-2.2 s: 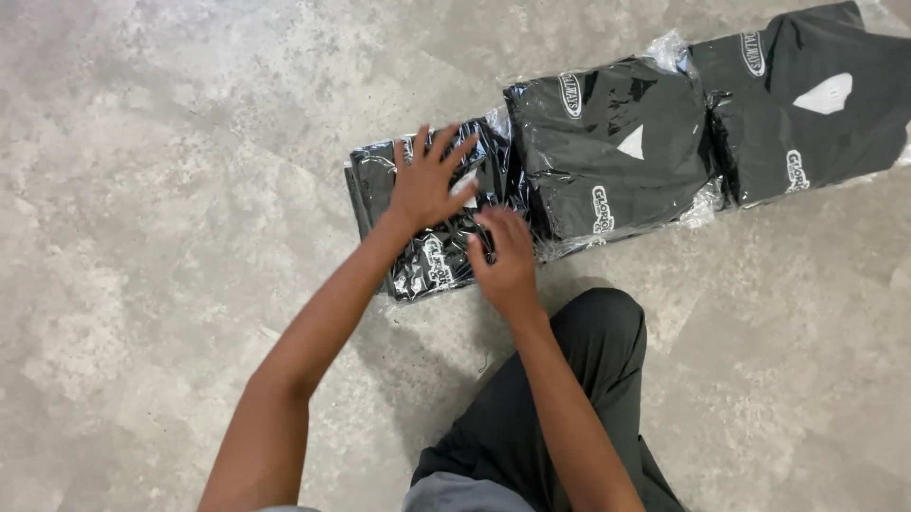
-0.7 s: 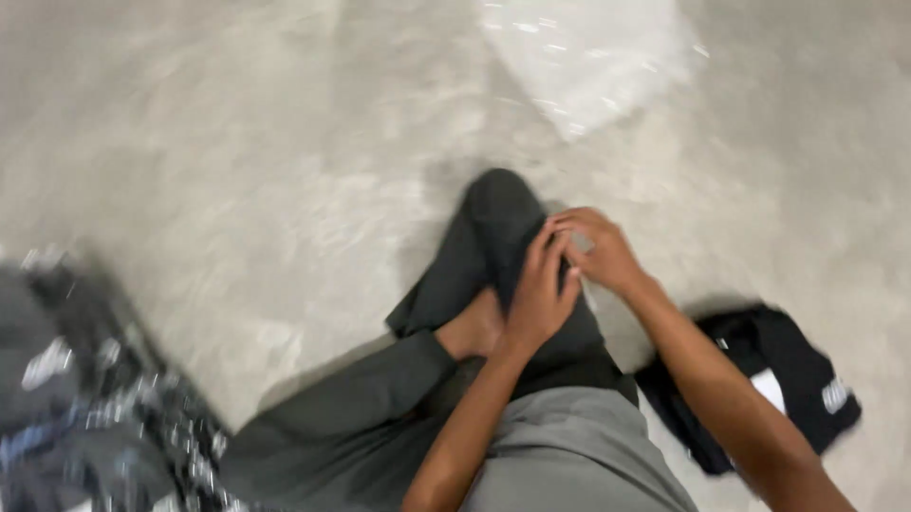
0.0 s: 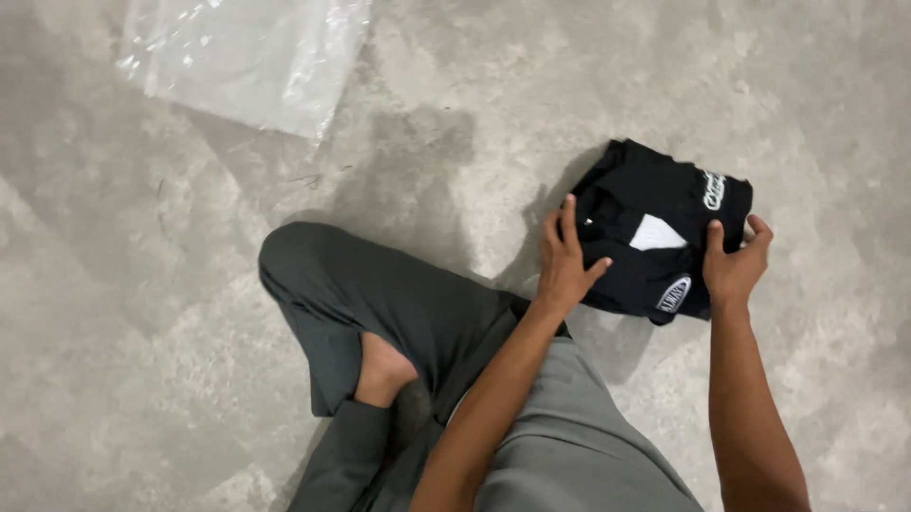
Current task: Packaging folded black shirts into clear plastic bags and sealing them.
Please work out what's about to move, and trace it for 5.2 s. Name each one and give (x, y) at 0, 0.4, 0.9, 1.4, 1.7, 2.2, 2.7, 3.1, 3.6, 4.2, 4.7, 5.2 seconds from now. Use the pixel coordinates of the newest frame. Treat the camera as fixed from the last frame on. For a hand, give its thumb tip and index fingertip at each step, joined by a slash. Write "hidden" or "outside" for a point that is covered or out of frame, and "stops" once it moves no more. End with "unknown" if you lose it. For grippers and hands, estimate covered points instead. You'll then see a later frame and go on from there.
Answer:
folded black shirt: (658, 232) (632, 227) (540, 166) (418, 169) (330, 286) (98, 423) (126, 388) (159, 363) (113, 393) stops
clear plastic bag: (245, 57) (245, 57) (245, 57) (245, 57) (245, 57) (245, 57) (245, 57) (245, 57) (191, 38) (155, 38) (93, 284) (129, 446)
left hand: (606, 261)/(569, 200) (583, 236)/(531, 221) (489, 203)/(437, 209) (407, 224)/(414, 235) (347, 318)/(346, 316) (158, 422)/(132, 414) (169, 403)/(159, 408) (204, 388)/(206, 392) (204, 285)/(199, 271) (311, 175)/(283, 157) (111, 339)/(93, 339) (147, 481)/(135, 487)
right hand: (717, 225)/(752, 218) (683, 219)/(696, 233) (592, 157)/(616, 159) (494, 162)/(484, 125) (449, 135)/(400, 134) (149, 324)/(139, 290) (160, 314)/(157, 288) (164, 310)/(160, 272) (252, 160)/(236, 126) (236, 146)/(210, 113) (162, 194)/(144, 166) (185, 345)/(155, 307)

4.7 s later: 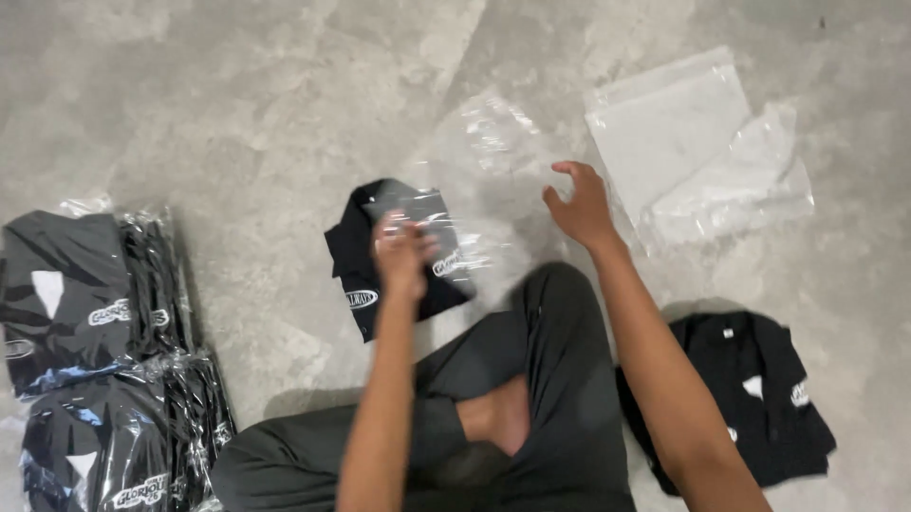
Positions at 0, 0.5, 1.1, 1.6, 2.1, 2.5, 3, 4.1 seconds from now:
clear plastic bag: (477, 199) (351, 285) (348, 270) (344, 271) (345, 269) (346, 267) (346, 267) (356, 279)
left hand: (411, 222)/(398, 211) (280, 308)/(265, 301) (379, 314)/(356, 281) (391, 332)/(356, 281) (384, 328)/(346, 285) (383, 332)/(350, 284) (384, 331)/(367, 285) (366, 239)/(342, 213)
right hand: (548, 190)/(555, 167) (425, 265)/(437, 227) (422, 265)/(425, 243) (399, 280)/(395, 270) (421, 265)/(413, 262) (419, 268)/(416, 264) (407, 249)/(406, 230) (381, 201)/(378, 201)

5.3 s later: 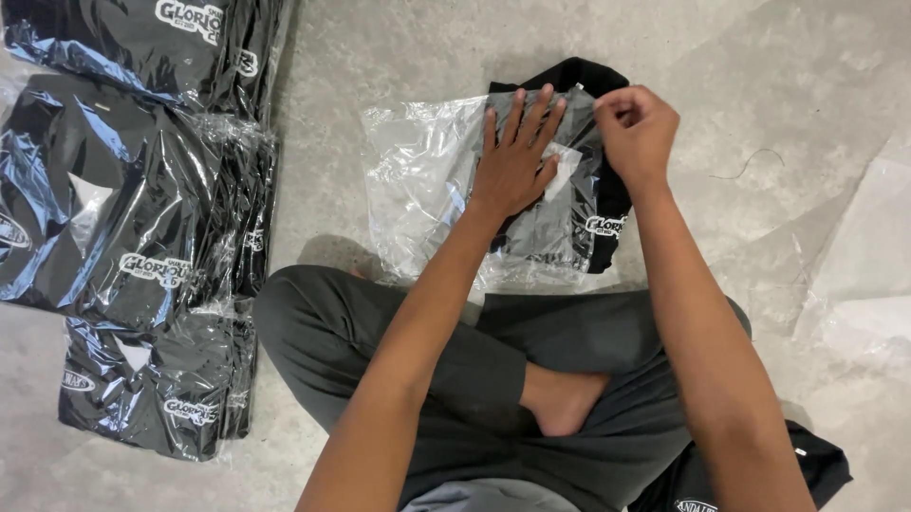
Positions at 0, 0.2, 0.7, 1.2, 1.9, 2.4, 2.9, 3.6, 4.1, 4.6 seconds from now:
left hand: (557, 157)/(559, 104) (556, 157)/(559, 104) (556, 157)/(562, 106) (562, 140)/(562, 85) (540, 229)/(539, 190) stops
right hand: (600, 107)/(601, 107) (627, 98)/(610, 101) (603, 94)/(605, 80) (596, 244)/(607, 240) (577, 262)/(575, 256) (584, 260)/(581, 252) (570, 269)/(581, 267) (586, 266)/(587, 262) (582, 260)/(586, 257) (582, 246)/(592, 240)

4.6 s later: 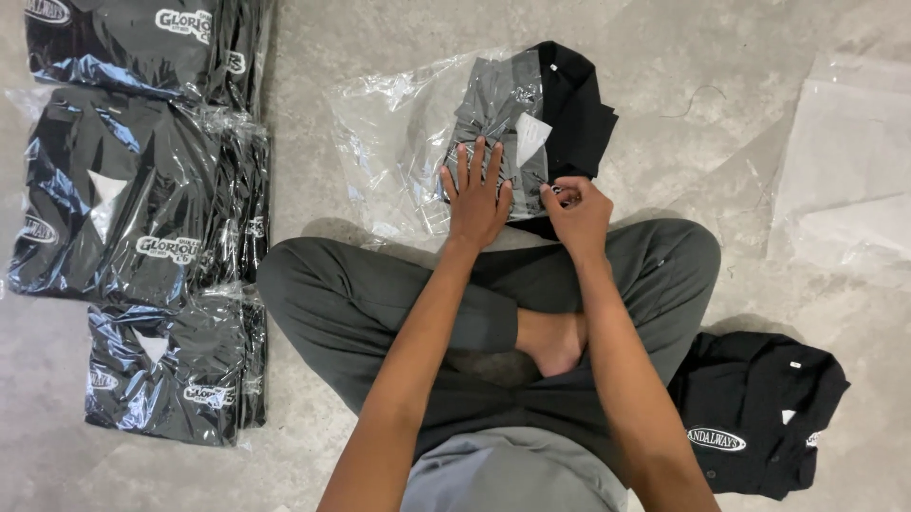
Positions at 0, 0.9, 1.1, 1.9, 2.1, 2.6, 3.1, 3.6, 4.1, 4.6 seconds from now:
right hand: (549, 189)/(558, 184) (549, 191)/(552, 193) (556, 190)/(553, 195) (556, 172)/(557, 180) (566, 172)/(562, 184) (549, 174)/(549, 177) (577, 164)/(563, 167) (552, 167)/(554, 170) (563, 148)/(560, 164) (587, 148)/(616, 155)

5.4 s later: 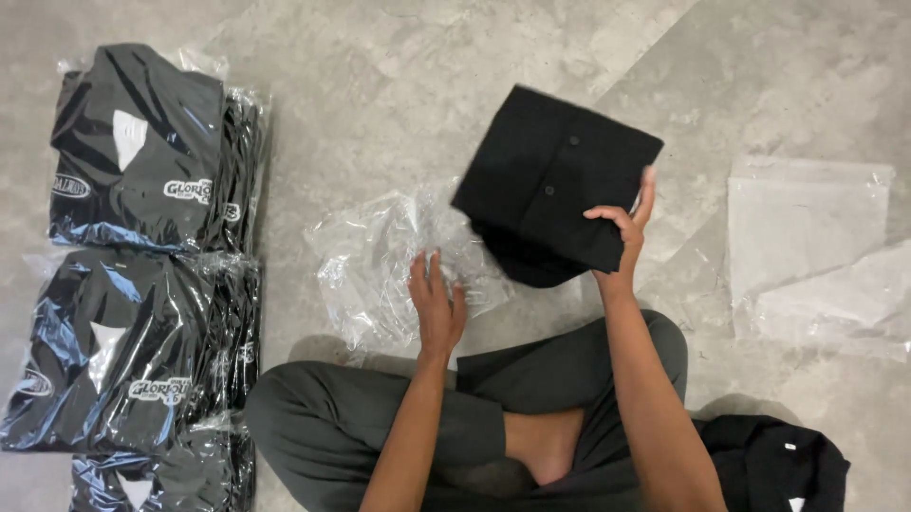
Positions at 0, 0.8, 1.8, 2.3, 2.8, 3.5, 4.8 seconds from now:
folded black shirt: (558, 185) (586, 201) (559, 223) (556, 210) (571, 196) (510, 245) (473, 239)
clear plastic bag: (403, 270) (407, 266) (400, 264) (406, 263) (400, 212) (392, 186) (398, 194)
left hand: (458, 286)/(437, 252) (475, 299)/(472, 267) (520, 256)/(533, 236) (451, 297)/(430, 265) (438, 264)/(417, 226) (430, 249)/(425, 249) (452, 253)/(451, 248)
right hand: (590, 206)/(588, 196) (604, 219)/(627, 212) (534, 273)/(565, 212) (562, 241)/(569, 199) (576, 245)/(602, 190) (542, 289)/(544, 218) (489, 288)/(504, 224)

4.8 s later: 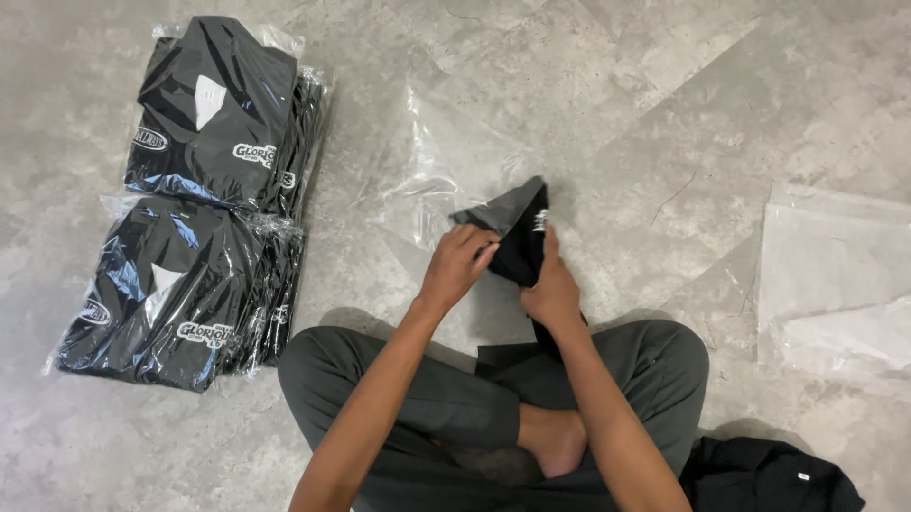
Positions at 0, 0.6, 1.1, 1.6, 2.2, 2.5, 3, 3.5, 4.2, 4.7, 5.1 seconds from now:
folded black shirt: (518, 238) (521, 235) (514, 228) (507, 225) (503, 214) (466, 179) (457, 160) (465, 163) (469, 159) (481, 165) (483, 170)
clear plastic bag: (455, 185) (472, 186) (474, 196) (471, 192) (482, 171) (464, 165) (455, 166) (468, 176) (471, 174) (487, 181) (489, 186)
left hand: (499, 246)/(499, 241) (491, 275)/(492, 271) (531, 270)/(527, 271) (491, 290)/(451, 278) (479, 279)/(480, 265) (462, 275)/(461, 259) (458, 273)/(454, 258) (462, 284)/(455, 272) (456, 279)/(444, 274) (446, 293)/(437, 279) (425, 296)/(411, 272)
right hand: (528, 286)/(550, 226) (527, 280)/(557, 219) (518, 271)/(540, 220) (509, 263)/(525, 226) (496, 244)/(521, 206) (469, 211)/(491, 171) (437, 175)/(502, 130) (431, 221)/(451, 157) (554, 227)/(544, 221) (590, 246)/(588, 248) (608, 263)/(614, 234)

